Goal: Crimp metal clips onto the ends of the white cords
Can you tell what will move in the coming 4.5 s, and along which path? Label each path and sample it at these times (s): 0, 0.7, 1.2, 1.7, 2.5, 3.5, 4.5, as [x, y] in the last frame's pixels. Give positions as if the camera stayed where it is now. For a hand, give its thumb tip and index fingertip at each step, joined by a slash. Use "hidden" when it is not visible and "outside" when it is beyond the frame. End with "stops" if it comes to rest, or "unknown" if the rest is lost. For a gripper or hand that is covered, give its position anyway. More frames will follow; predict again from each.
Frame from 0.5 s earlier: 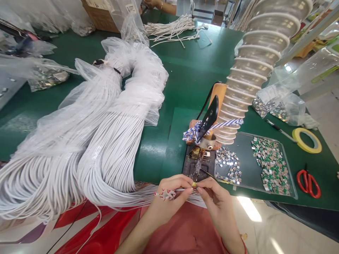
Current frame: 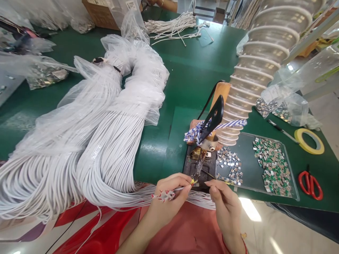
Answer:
bunch of white cord ends: [165, 195] [167, 200] [167, 199] [167, 198] [166, 191] [168, 189] [161, 209]
small yellow connector holder: [192, 182] [192, 179] [192, 180] [192, 179] [191, 180] [192, 178] [188, 216]
single white cord: [182, 188] [182, 187] [182, 187] [182, 187] [181, 186] [182, 184] [217, 201]
left hand: [188, 184]/[192, 193] [188, 183]/[192, 192] [188, 182]/[191, 192] [188, 182]/[192, 192] [187, 181]/[190, 191] [188, 179]/[191, 191] [188, 198]/[194, 209]
right hand: [211, 185]/[205, 186] [200, 185]/[202, 193] [200, 185]/[200, 192] [202, 184]/[203, 193] [200, 189]/[200, 193] [198, 185]/[200, 191] [235, 207]/[229, 208]

